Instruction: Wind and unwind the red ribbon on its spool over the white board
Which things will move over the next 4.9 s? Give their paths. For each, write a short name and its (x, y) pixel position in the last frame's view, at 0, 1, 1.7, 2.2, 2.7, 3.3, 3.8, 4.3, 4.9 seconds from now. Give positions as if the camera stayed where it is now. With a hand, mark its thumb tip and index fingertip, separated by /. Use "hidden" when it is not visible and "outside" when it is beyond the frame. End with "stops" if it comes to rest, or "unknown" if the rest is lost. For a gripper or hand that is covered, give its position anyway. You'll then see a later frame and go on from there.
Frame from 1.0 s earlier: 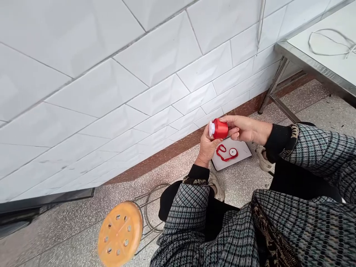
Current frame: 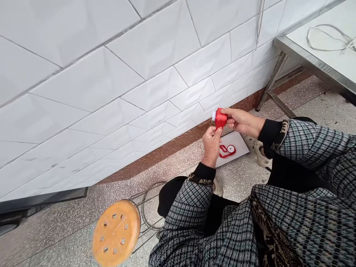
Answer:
spool of red ribbon: (220, 117) (218, 123) (222, 119) (222, 128) (224, 116) (224, 127) (222, 127) (224, 119) (224, 128)
left hand: (223, 126)/(219, 132) (221, 128)/(219, 126) (223, 128)/(212, 118) (227, 138)/(218, 120) (224, 129)/(220, 126) (227, 137)/(218, 117) (225, 134)/(221, 125) (226, 129)/(219, 119) (229, 137)/(223, 123)
right hand: (219, 112)/(221, 113) (217, 121)/(220, 124) (222, 113)/(224, 113) (220, 120)/(224, 121) (224, 112)/(227, 114) (223, 121)/(225, 120) (220, 120)/(224, 123) (224, 114)/(225, 115) (222, 122)/(224, 122)

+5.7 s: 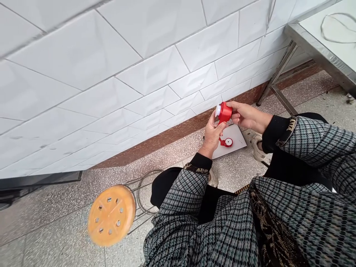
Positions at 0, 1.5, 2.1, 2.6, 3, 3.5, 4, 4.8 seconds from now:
right hand: (226, 104)/(227, 105) (223, 113)/(227, 111) (221, 113)/(225, 116) (223, 112)/(225, 111) (222, 112)/(226, 112) (223, 107)/(227, 109) (224, 110)/(227, 110) (226, 105)/(228, 107)

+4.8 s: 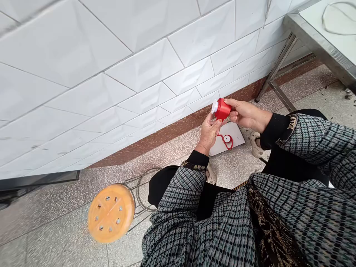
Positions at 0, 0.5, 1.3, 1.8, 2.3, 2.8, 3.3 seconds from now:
spool of red ribbon: (222, 108) (221, 117) (223, 109) (223, 114) (220, 112) (224, 107) (223, 114)
left hand: (222, 118)/(218, 108) (226, 127)/(219, 112) (224, 117)/(212, 106) (225, 121)/(223, 117) (222, 118)/(219, 119) (224, 116)/(215, 106) (225, 122)/(223, 114)
right hand: (223, 102)/(225, 104) (219, 109)/(223, 110) (224, 103)/(225, 104) (221, 107)/(224, 108) (219, 107)/(222, 110) (224, 99)/(225, 101) (220, 107)/(224, 107)

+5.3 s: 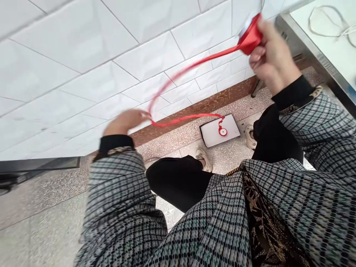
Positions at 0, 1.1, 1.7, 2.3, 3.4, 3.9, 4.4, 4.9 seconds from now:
spool of red ribbon: (251, 34) (202, 79) (205, 88) (209, 89) (209, 90) (210, 92) (211, 92) (209, 95)
left hand: (154, 110)/(151, 115) (202, 89)/(201, 94) (206, 92)/(208, 96) (204, 97)/(203, 99) (205, 97)/(206, 98) (210, 97)/(212, 105) (211, 97)/(209, 100) (211, 104)/(207, 90)
right hand: (258, 22)/(260, 30) (199, 84)/(201, 87) (202, 83)/(209, 86) (209, 84)/(211, 85) (210, 85)/(212, 87) (212, 86)/(214, 86) (213, 86)/(214, 85) (210, 89)/(211, 89)

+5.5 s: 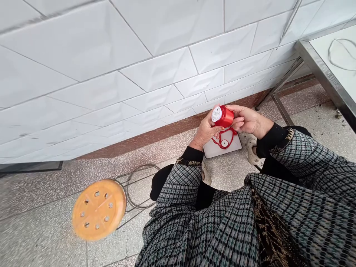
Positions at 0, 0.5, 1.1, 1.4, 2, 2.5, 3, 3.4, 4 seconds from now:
spool of red ribbon: (222, 116) (221, 117) (226, 107) (224, 110) (224, 114) (222, 114) (225, 110) (227, 106) (227, 107)
left hand: (226, 128)/(219, 108) (226, 128)/(221, 113) (225, 115)/(221, 117) (225, 116)/(218, 116) (225, 122)/(218, 103) (226, 123)/(216, 103) (226, 116)/(218, 109) (225, 117)/(223, 119) (226, 117)/(225, 120)
right hand: (223, 109)/(224, 110) (220, 108)/(223, 113) (225, 101)/(230, 105) (224, 104)/(227, 105) (224, 107)/(228, 108) (223, 107)/(226, 107) (220, 107)/(228, 111) (224, 102)/(232, 107) (226, 102)/(233, 106)

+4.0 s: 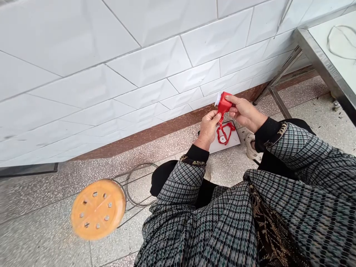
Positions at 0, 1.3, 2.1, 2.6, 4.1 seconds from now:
spool of red ribbon: (224, 102) (224, 117) (222, 110) (230, 96) (224, 99)
left hand: (223, 112)/(223, 115) (225, 128)/(224, 104) (227, 120)/(226, 115) (225, 114)/(223, 110) (222, 109)/(220, 114)
right hand: (222, 96)/(230, 100) (223, 109)/(226, 109) (218, 106)/(225, 110) (224, 94)/(234, 98) (217, 94)/(225, 98)

